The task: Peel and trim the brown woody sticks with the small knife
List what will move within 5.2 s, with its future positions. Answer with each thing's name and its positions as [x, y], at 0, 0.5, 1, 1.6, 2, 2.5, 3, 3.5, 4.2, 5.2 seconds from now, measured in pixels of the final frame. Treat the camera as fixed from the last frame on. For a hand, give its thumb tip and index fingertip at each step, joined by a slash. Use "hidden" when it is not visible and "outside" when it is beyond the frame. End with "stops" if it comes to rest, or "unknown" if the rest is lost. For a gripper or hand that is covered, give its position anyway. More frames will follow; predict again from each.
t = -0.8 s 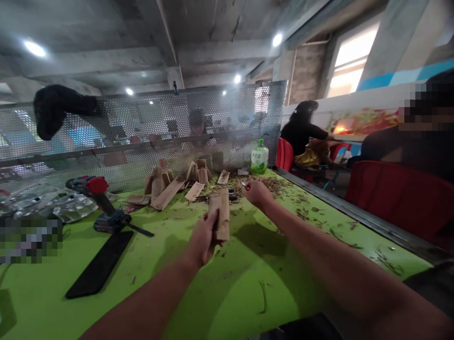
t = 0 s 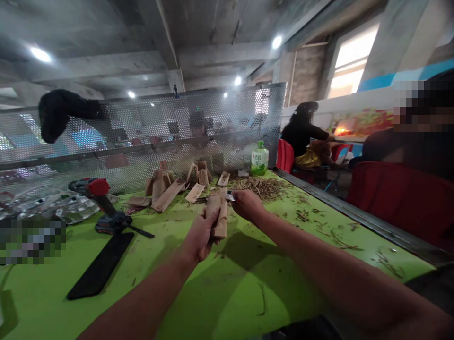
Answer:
brown woody bark piece: [218, 215] [226, 221] [207, 209] [215, 219] [273, 269] [214, 218] [284, 286] [208, 212] [220, 219] [203, 210]
small red-handled knife: [232, 197] [254, 182] [231, 199] [225, 202] [249, 184] [226, 203] [246, 185] [225, 202] [232, 198] [227, 205]
left hand: [222, 205]/[220, 208] [231, 220]/[230, 215] [204, 205]/[209, 205] [214, 205]/[215, 208] [258, 246]/[254, 239] [213, 204]/[213, 207] [262, 251]/[256, 242] [204, 204]/[208, 206] [222, 206]/[223, 208] [202, 200]/[205, 204]
right hand: [234, 199]/[232, 204] [251, 184]/[250, 187] [229, 201]/[227, 205] [229, 204]/[229, 206] [249, 189]/[248, 191] [227, 204]/[228, 207] [247, 191]/[247, 193] [226, 205]/[226, 207] [234, 199]/[233, 203] [228, 206]/[226, 209]

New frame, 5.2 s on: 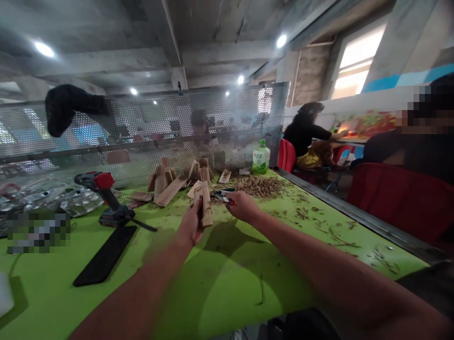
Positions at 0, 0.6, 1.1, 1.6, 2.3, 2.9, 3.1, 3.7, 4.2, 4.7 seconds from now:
brown woody bark piece: [205, 205] [210, 206] [216, 208] [262, 253] [211, 208] [234, 228] [229, 221] [212, 209] [265, 263] [208, 204]
small red-handled knife: [228, 201] [223, 209] [227, 209] [259, 179] [222, 204] [241, 182] [253, 179] [224, 197] [252, 179] [227, 196]
left hand: [204, 195]/[206, 200] [209, 194]/[210, 197] [215, 198]/[215, 200] [256, 231]/[251, 231] [207, 198]/[213, 200] [237, 212]/[238, 216] [230, 209]/[236, 214] [211, 197]/[214, 201] [259, 241]/[255, 242] [205, 194]/[210, 202]
right hand: [229, 203]/[227, 205] [225, 209]/[224, 211] [231, 205]/[229, 207] [257, 182]/[257, 185] [225, 206]/[225, 208] [246, 187]/[244, 189] [252, 182]/[250, 183] [229, 200]/[228, 202] [254, 185]/[252, 187] [227, 198]/[226, 200]

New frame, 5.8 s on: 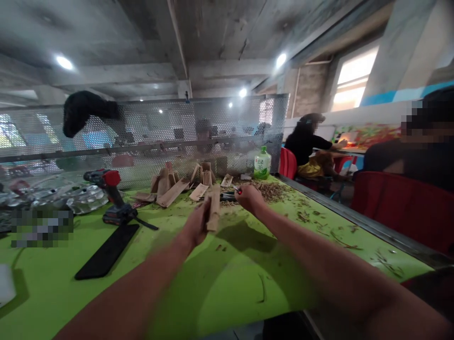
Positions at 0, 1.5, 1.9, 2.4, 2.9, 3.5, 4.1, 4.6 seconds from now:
brown woody bark piece: [214, 208] [208, 202] [211, 201] [220, 208] [244, 227] [212, 203] [267, 259] [212, 203]
small red-handled knife: [238, 191] [230, 193] [224, 204] [233, 192] [264, 176] [224, 202] [255, 181] [226, 197]
left hand: [214, 196]/[218, 201] [208, 191]/[212, 199] [209, 189]/[214, 197] [219, 195]/[224, 202] [245, 215]/[247, 222] [212, 191]/[216, 197] [257, 229]/[254, 233] [210, 192]/[215, 198]
right hand: [239, 193]/[239, 197] [230, 197]/[230, 201] [226, 205]/[225, 206] [235, 193]/[235, 195] [262, 180]/[261, 181] [227, 203]/[226, 204] [254, 187]/[252, 188] [227, 200]/[226, 202]

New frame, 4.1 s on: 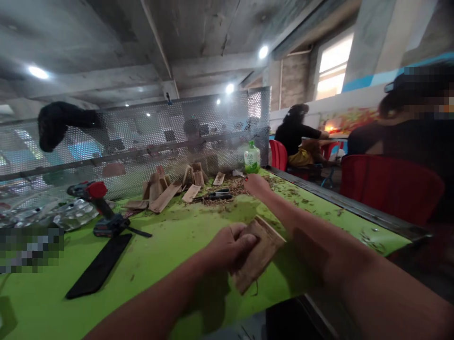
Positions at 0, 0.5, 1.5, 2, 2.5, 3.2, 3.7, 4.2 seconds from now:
brown woody bark piece: [257, 253] [202, 203] [204, 206] [205, 204] [259, 255] [205, 205] [204, 203] [258, 246]
small red-handled knife: [245, 177] [218, 195] [228, 187] [218, 198] [243, 174] [229, 192] [218, 203] [242, 178]
left hand: [245, 224]/[244, 229] [200, 192]/[205, 198] [200, 192]/[206, 197] [204, 191]/[206, 196] [248, 226]/[245, 229] [202, 194]/[208, 198] [202, 192]/[208, 197] [249, 228]/[248, 231]
right hand: [244, 183]/[243, 184] [218, 198]/[218, 201] [226, 189]/[226, 194] [222, 198]/[221, 200] [245, 183]/[244, 185] [229, 196]/[225, 197] [221, 203]/[221, 204] [242, 183]/[241, 184]

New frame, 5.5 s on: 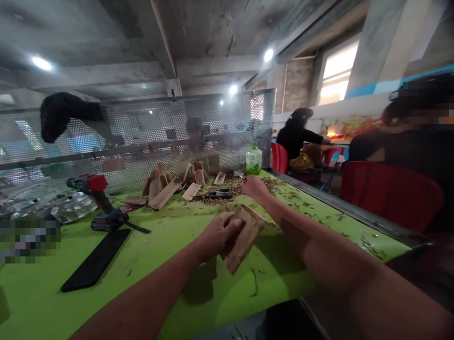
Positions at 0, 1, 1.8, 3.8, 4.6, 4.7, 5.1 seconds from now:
brown woody bark piece: [243, 237] [203, 200] [217, 209] [206, 207] [257, 247] [250, 235] [202, 200]
small red-handled knife: [243, 178] [215, 204] [246, 178] [233, 182] [240, 179] [240, 179] [215, 201]
left hand: [239, 216]/[241, 219] [202, 189]/[206, 193] [218, 198]/[221, 202] [207, 195]/[210, 199] [251, 225]/[249, 228] [245, 218]/[245, 221] [200, 190]/[201, 195]
right hand: [243, 184]/[243, 185] [217, 204]/[216, 206] [245, 182]/[245, 183] [236, 187]/[235, 188] unknown

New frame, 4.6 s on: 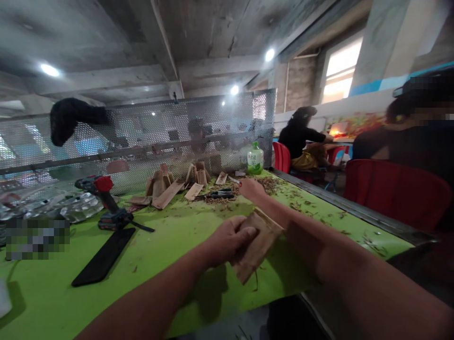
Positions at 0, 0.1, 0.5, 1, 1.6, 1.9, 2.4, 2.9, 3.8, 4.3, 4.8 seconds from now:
brown woody bark piece: [257, 244] [250, 232] [203, 199] [209, 201] [210, 206] [203, 202] [211, 204] [245, 239] [202, 200] [205, 198] [231, 223]
small red-handled knife: [241, 178] [241, 178] [216, 200] [222, 197] [237, 181] [220, 197] [223, 192] [251, 178] [212, 203] [216, 201] [238, 177]
left hand: [251, 222]/[249, 225] [245, 216]/[245, 219] [201, 190]/[203, 194] [207, 189]/[208, 194] [209, 193]/[214, 196] [199, 191]/[203, 194] [207, 193]/[211, 198] [236, 210]/[238, 215] [198, 189]/[204, 195] [204, 186]/[207, 194] [232, 203]/[230, 207]

